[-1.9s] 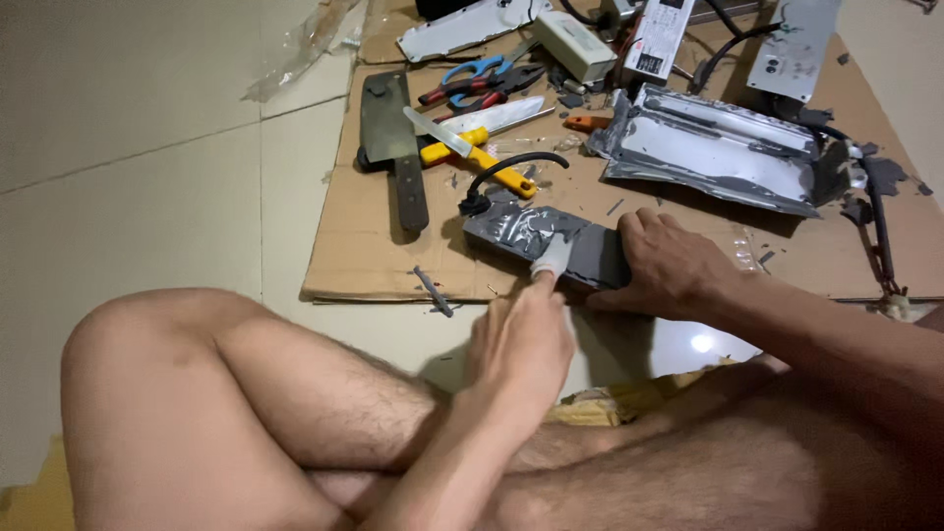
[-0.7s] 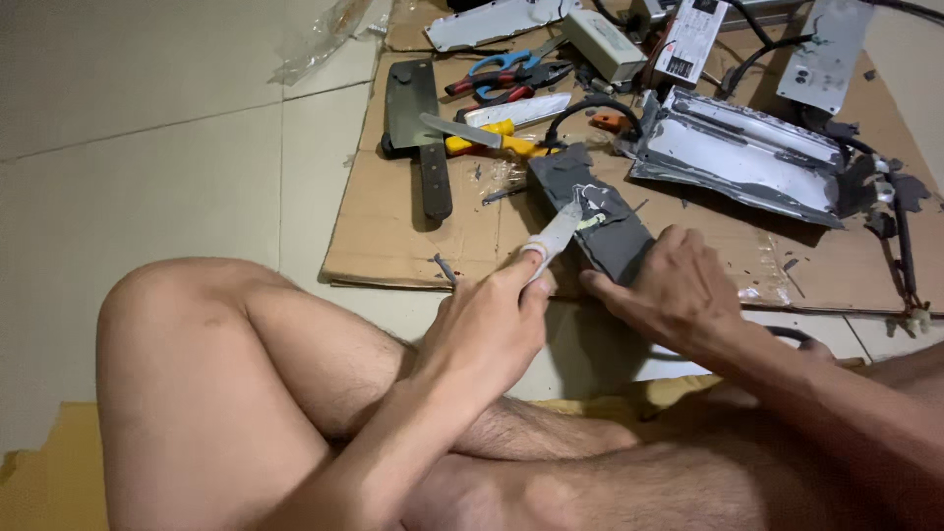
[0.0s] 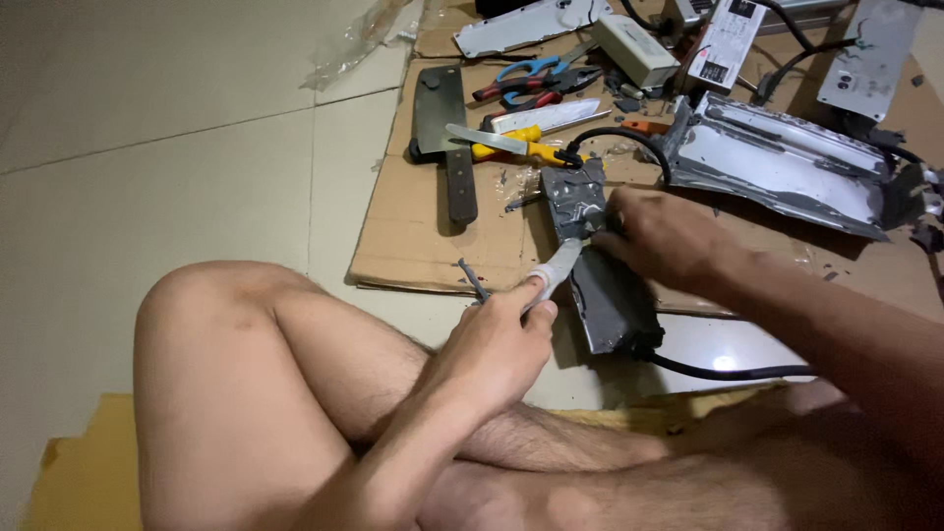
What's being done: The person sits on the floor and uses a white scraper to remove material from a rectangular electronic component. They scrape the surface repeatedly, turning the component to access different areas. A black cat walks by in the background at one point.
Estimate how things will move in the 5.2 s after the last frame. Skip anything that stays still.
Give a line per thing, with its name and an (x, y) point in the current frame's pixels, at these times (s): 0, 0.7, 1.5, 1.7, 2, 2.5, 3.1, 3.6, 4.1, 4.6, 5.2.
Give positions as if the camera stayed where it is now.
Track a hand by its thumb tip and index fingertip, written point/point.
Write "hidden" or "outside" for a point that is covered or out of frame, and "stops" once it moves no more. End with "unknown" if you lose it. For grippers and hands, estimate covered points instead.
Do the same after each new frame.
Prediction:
white-handled scraper knife: (552, 273) (565, 272) (547, 263) (540, 262) (551, 260) (535, 249) (539, 266) (548, 269) (519, 254) (543, 259) (534, 247)
gray rectangular electronic component with cables: (597, 258) (591, 256) (594, 247) (593, 249) (595, 246) (587, 258) (578, 237) stops
left hand: (542, 305)/(542, 285) (555, 309)/(564, 294) (529, 296)/(542, 296) (510, 287)/(529, 285) (540, 285)/(547, 278) (522, 280)/(528, 268) (524, 301)/(531, 298) (536, 326)/(546, 302) (514, 283)/(538, 278) (528, 316)/(536, 294) (511, 271)/(527, 272)
right hand: (597, 242)/(614, 221) (574, 296)/(632, 268) (560, 324)/(637, 279) (563, 323)/(639, 275) (564, 315)/(640, 268) (616, 337)/(632, 245) (581, 282)/(622, 220) stops

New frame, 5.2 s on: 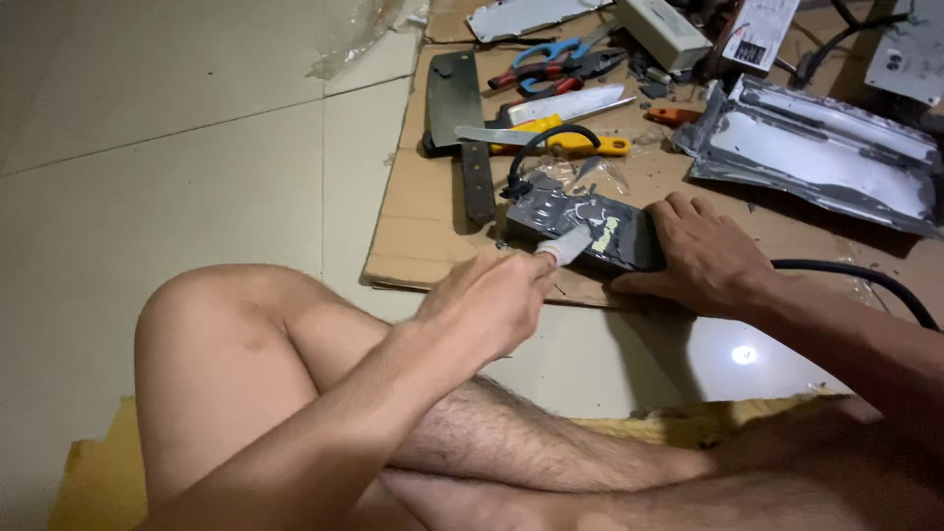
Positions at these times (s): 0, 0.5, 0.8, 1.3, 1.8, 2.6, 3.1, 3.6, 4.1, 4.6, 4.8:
white-handled scraper knife: (562, 248) (573, 255) (581, 256) (576, 238) (529, 265) (577, 245) (593, 247) (589, 228) (555, 205) (581, 248) (583, 256)
gray rectangular electronic component with cables: (606, 235) (608, 233) (612, 232) (607, 231) (611, 241) (610, 235) (614, 234) (611, 230) (575, 266) (604, 242) (603, 243)
left hand: (539, 275)/(554, 274) (565, 305)/(579, 287) (569, 288)/(571, 274) (563, 270)/(563, 256) (532, 248)/(540, 243) (564, 284)/(569, 259) (595, 281)/(589, 261) (572, 280)/(583, 254) (548, 237)/(556, 223) (575, 297)/(573, 269) (587, 298)/(578, 279)
right hand: (610, 284)/(649, 215) (612, 283)/(650, 214) (615, 282)/(652, 215) (612, 271)/(650, 210) (610, 222)/(613, 181) (610, 281)/(666, 221) (625, 283)/(663, 223) (621, 284)/(661, 219) (597, 319)/(619, 242) (607, 292)/(657, 235) (609, 292)/(659, 235)

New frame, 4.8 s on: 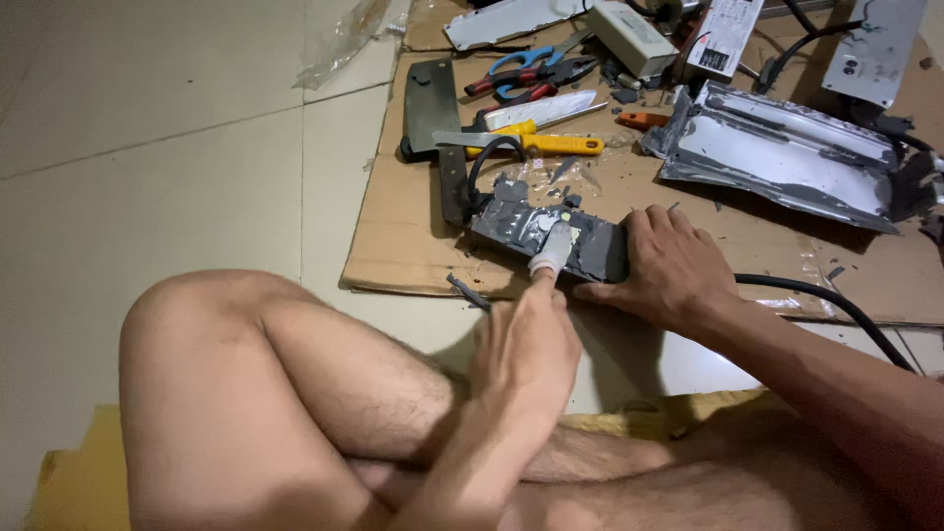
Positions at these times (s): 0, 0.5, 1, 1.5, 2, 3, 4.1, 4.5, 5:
white-handled scraper knife: (550, 255) (536, 275) (558, 259) (531, 272) (526, 266) (526, 253) (517, 262) (522, 265) (531, 262)
left hand: (554, 296)/(548, 279) (533, 319)/(536, 293) (567, 300)/(557, 275) (529, 312)/(529, 288) (481, 340)/(512, 293) (510, 306)/(515, 270) (493, 303)/(512, 290) (523, 296)/(525, 279) (536, 299)/(539, 279)
right hand: (581, 291)/(629, 236) (583, 280)/(645, 234) (577, 283)/(648, 246) (571, 283)/(646, 247) (574, 287)/(642, 243) (575, 281)/(643, 243) (574, 295)/(634, 245) stops

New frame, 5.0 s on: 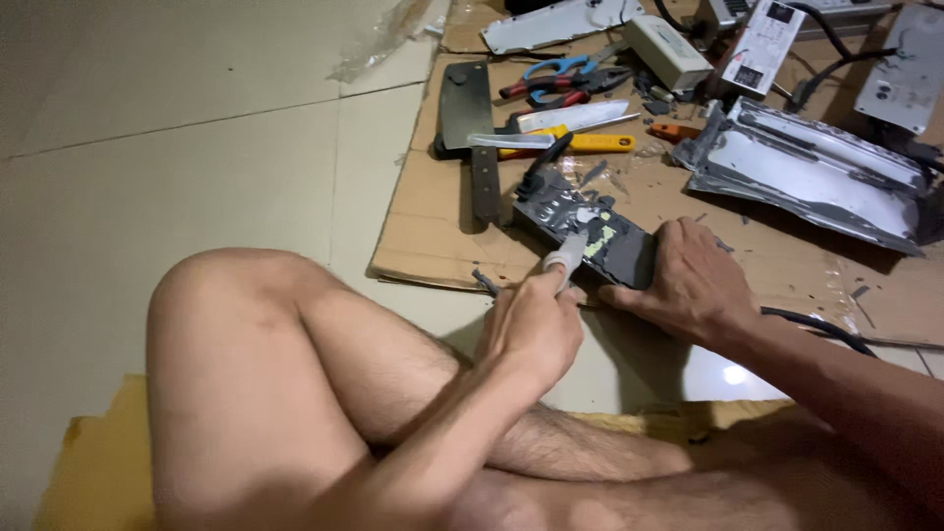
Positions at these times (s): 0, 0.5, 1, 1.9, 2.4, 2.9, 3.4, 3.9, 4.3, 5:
white-handled scraper knife: (563, 258) (566, 255) (566, 250) (572, 238) (574, 211) (568, 247) (571, 240) (573, 234) (579, 228) (561, 236)
gray rectangular electronic component with cables: (603, 242) (604, 239) (607, 237) (615, 230) (611, 226) (623, 244) (624, 230) stops
left hand: (568, 294)/(568, 277) (567, 294)/(563, 279) (573, 280)/(565, 262) (564, 288)/(566, 269) (555, 250)/(557, 255) (537, 287)/(556, 264) (569, 238)/(577, 244) (551, 267)/(558, 253) (561, 280)/(569, 255) (557, 254)/(555, 241)
right hand: (599, 295)/(660, 251) (598, 287)/(660, 250) (598, 282)/(660, 247) (603, 274)/(664, 244) (593, 275)/(662, 241) (605, 286)/(670, 244) (615, 280)/(667, 240) (605, 271)/(672, 238) (605, 271)/(674, 238) (604, 236)/(641, 194)

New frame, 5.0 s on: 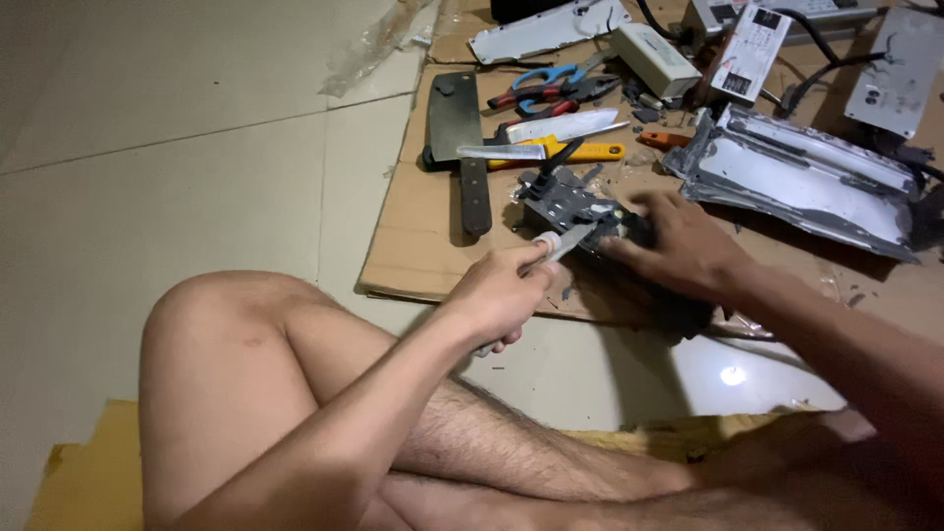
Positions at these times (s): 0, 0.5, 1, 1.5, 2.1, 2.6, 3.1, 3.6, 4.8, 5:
white-handled scraper knife: (552, 249) (529, 269) (550, 254) (575, 229) (573, 233) (579, 234) (576, 230) (585, 229) (558, 269) (576, 275)
left hand: (548, 269)/(546, 254) (527, 294)/(525, 275) (544, 274)/(548, 252) (555, 249)/(565, 235) (563, 264)/(563, 257) (581, 262)/(581, 251) (570, 265)/(570, 247) (585, 262)/(592, 249) (553, 292)/(550, 277) (569, 298)/(563, 281)
right hand: (597, 247)/(633, 203) (611, 189)/(627, 198) (632, 231)/(672, 212) (610, 266)/(668, 239) (611, 271)/(665, 242) (612, 273)/(663, 243) (612, 269)/(664, 239) (611, 266)/(667, 235) (669, 189)/(662, 204) (609, 202)/(633, 217)

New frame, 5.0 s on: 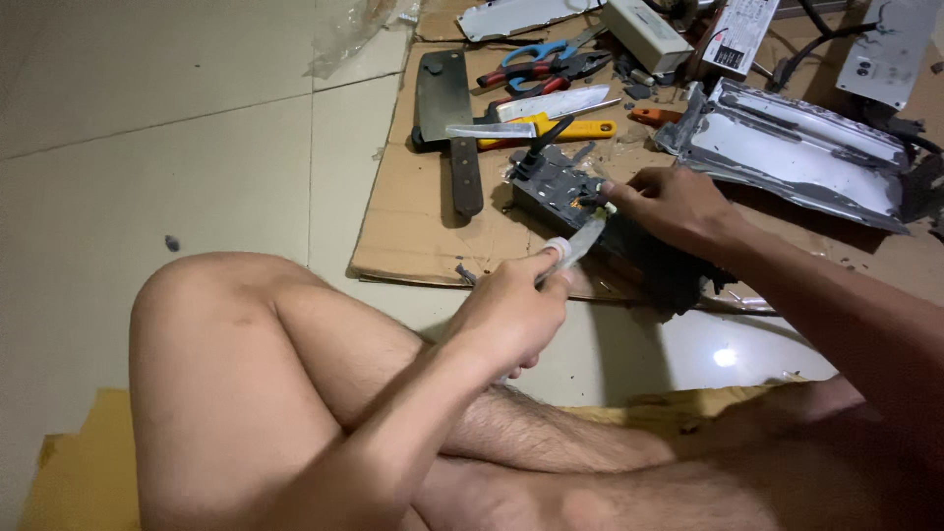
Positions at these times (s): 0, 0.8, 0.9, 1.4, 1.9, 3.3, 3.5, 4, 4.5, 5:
white-handled scraper knife: (566, 251) (545, 227) (543, 227) (569, 243) (568, 239) (559, 185) (601, 235) (575, 265) (576, 247) (579, 259)
left hand: (560, 273)/(554, 258) (534, 255)/(542, 236) (535, 254)/(539, 234) (517, 307)/(557, 273) (563, 281)/(564, 258) (572, 193)/(564, 180) (591, 275)/(593, 255) (552, 309)/(559, 294) (544, 272)/(566, 263) (559, 291)/(568, 271)
right hand: (599, 179)/(624, 195) (609, 281)/(663, 214) (622, 290)/(661, 230) (615, 289)/(653, 225) (618, 290)/(657, 220) (616, 290)/(658, 230) (624, 294)/(665, 214) (644, 301)/(675, 232) (672, 271)/(652, 190) (662, 278)/(654, 193)

